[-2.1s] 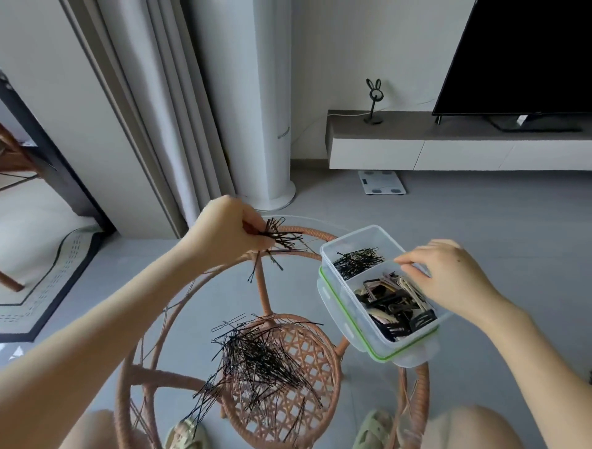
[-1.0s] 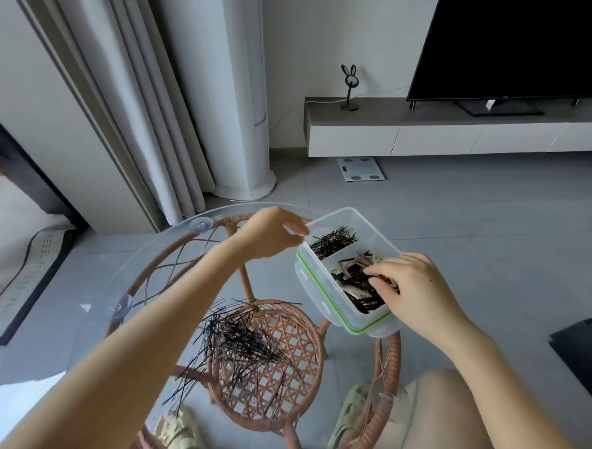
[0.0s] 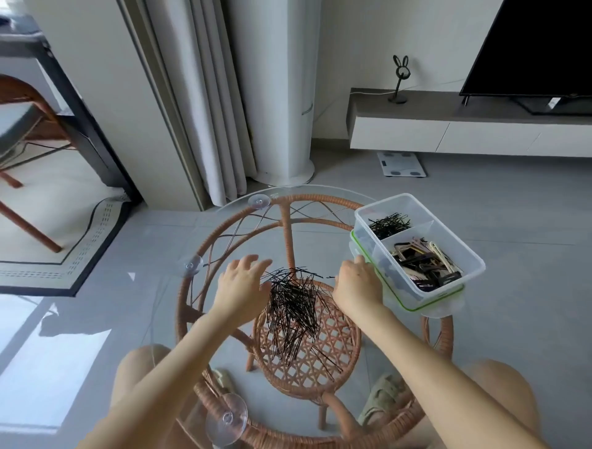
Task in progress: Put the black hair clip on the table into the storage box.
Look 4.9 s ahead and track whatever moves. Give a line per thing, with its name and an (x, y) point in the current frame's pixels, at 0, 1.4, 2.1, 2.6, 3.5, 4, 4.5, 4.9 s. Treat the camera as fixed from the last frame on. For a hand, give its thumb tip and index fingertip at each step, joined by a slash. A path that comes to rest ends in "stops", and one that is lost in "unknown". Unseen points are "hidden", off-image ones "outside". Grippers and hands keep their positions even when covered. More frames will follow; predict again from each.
left hand: (270, 277)/(270, 255) (264, 320)/(264, 319) (256, 298)/(261, 293) (302, 234)/(308, 229) (361, 206)/(361, 205) (295, 288)/(299, 275) (298, 348)/(263, 318) (280, 317)/(261, 282)
right hand: (343, 278)/(345, 273) (314, 303)/(308, 296) (402, 213)/(395, 210) (394, 213)/(381, 212) (397, 239)/(396, 236) (301, 335)/(306, 322) (298, 272)/(307, 261) (299, 331)/(303, 289)

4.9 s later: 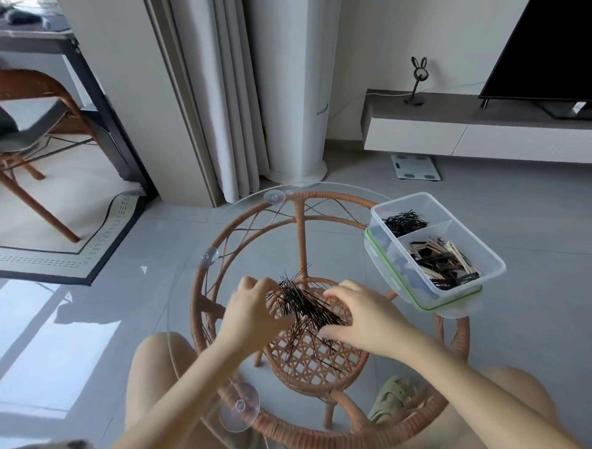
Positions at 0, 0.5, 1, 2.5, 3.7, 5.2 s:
left hand: (296, 312)/(278, 277) (307, 348)/(292, 294) (281, 304)/(283, 298) (390, 188)/(397, 188) (278, 261)/(275, 250) (296, 317)/(312, 279)
right hand: (316, 326)/(320, 286) (309, 338)/(317, 298) (336, 308)/(336, 297) (448, 189)/(446, 200) (323, 316)/(338, 303) (308, 312)/(314, 300)

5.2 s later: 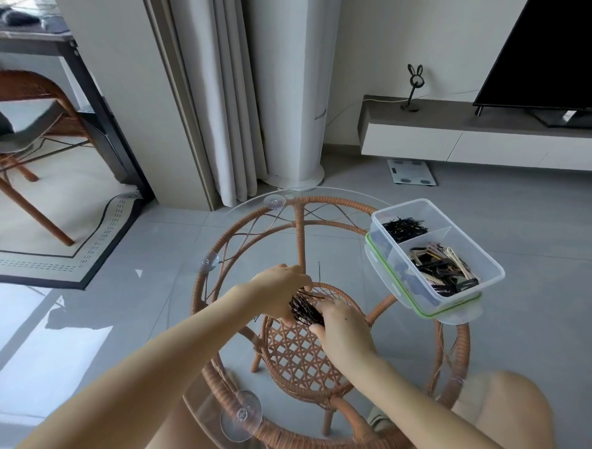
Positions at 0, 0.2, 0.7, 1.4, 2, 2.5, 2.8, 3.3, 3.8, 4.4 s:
bunch of black hair pins: (306, 310) (307, 310) (320, 312) (313, 306) (323, 313) (323, 313) (323, 313) (323, 313) (300, 312) (303, 315)
left hand: (297, 319)/(313, 281) (298, 314)/(303, 289) (298, 304)/(299, 295) (294, 285)/(294, 279) (338, 224)/(335, 224) (409, 219)/(404, 215) (409, 208)/(400, 217) (271, 301)/(255, 282) (281, 299)/(277, 278) (284, 309)/(281, 294)
right hand: (309, 315)/(315, 303) (325, 312)/(329, 312) (361, 288)/(362, 278) (403, 228)/(405, 226) (436, 196)/(428, 201) (450, 208)/(442, 210) (450, 211)/(442, 217) (344, 335)/(361, 309) (330, 268)/(330, 268) (303, 292)/(294, 284)

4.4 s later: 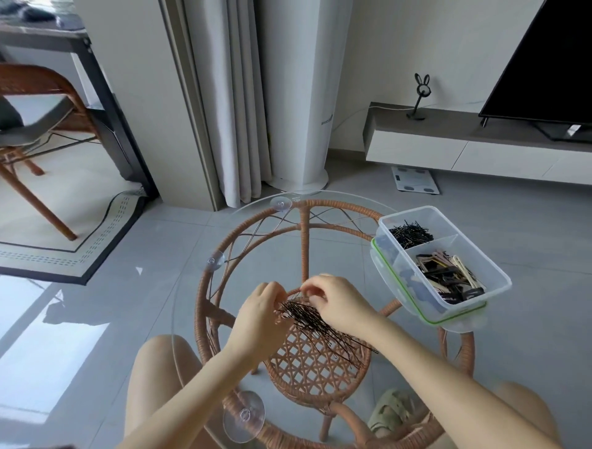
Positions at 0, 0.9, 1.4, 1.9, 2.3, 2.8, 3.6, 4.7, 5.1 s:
bunch of black hair pins: (307, 318) (308, 315) (326, 317) (313, 272) (374, 218) (346, 322) (324, 315) (302, 309) (308, 308)
left hand: (289, 311)/(287, 295) (303, 320)/(306, 282) (310, 309)/(308, 301) (305, 268)/(305, 267) (367, 216)/(365, 219) (426, 223)/(410, 227) (304, 335)/(289, 299) (277, 310)/(277, 308) (319, 326)/(287, 301)
right hand: (308, 294)/(300, 286) (327, 314)/(328, 306) (367, 282)/(378, 295) (420, 224)/(431, 227) (424, 225)/(421, 221) (448, 223)/(442, 225) (345, 336)/(359, 310) (325, 306)/(320, 313) (322, 304)/(320, 269)

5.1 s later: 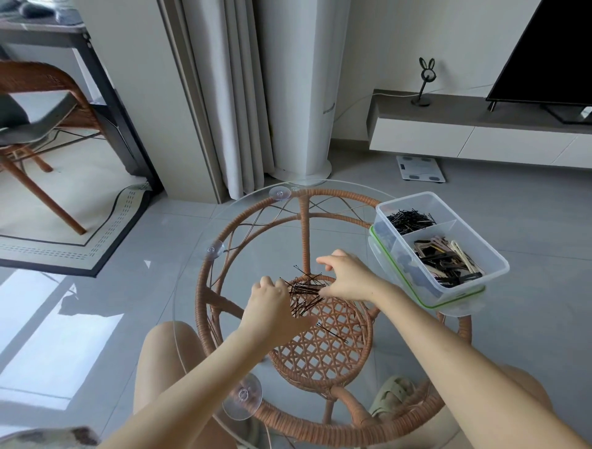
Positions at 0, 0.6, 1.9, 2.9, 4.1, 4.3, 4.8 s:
bunch of black hair pins: (304, 294) (296, 301) (370, 218) (415, 219) stops
left hand: (315, 311)/(284, 288) (295, 312)/(282, 289) (359, 230)/(356, 229) (300, 295)/(303, 277) (377, 206)/(386, 210) (402, 202)/(396, 204) (369, 213)/(377, 217)
right hand: (318, 290)/(316, 257) (312, 300)/(311, 291) (429, 201)/(422, 191) (338, 332)/(350, 306) (443, 220)/(439, 223) (430, 208)/(428, 213) (490, 267)/(489, 275)

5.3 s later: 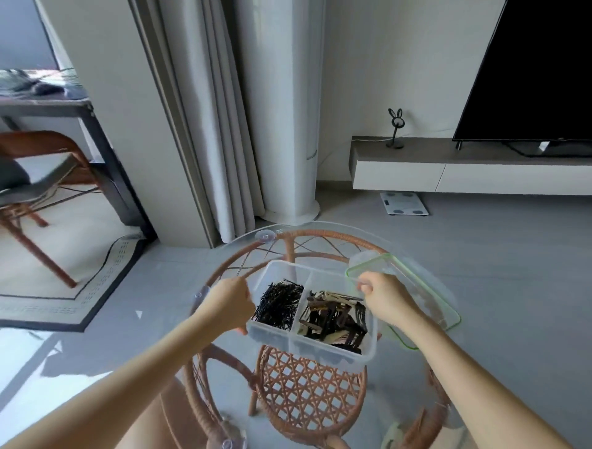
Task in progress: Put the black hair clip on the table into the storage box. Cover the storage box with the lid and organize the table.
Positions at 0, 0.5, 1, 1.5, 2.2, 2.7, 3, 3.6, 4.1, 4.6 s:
clear plastic storage box: (313, 315) (303, 329) (299, 334) (299, 334) (299, 334) (297, 338) (300, 337) (297, 334) (292, 350) (291, 350)
green-rimmed lid with flower print: (412, 296) (395, 293) (368, 245) (297, 321) (295, 323) (290, 325) (295, 326) (292, 321) (284, 339) (283, 340)
left hand: (245, 302)/(243, 310) (291, 313)/(288, 311) (281, 293)/(274, 279) (247, 292)/(238, 308) (244, 295)/(237, 310) (243, 297)/(227, 314) (242, 294)/(232, 296) (247, 298)/(239, 336) (263, 277)/(235, 297) (251, 335)/(240, 377)
right hand: (369, 284)/(358, 289) (366, 326)/(386, 301) (433, 234)/(419, 228) (331, 264)/(321, 271) (329, 272)/(333, 277) (354, 316)/(383, 320) (351, 311)/(375, 344) (347, 314)/(366, 342) (320, 305)/(359, 315) (325, 321)/(353, 348)

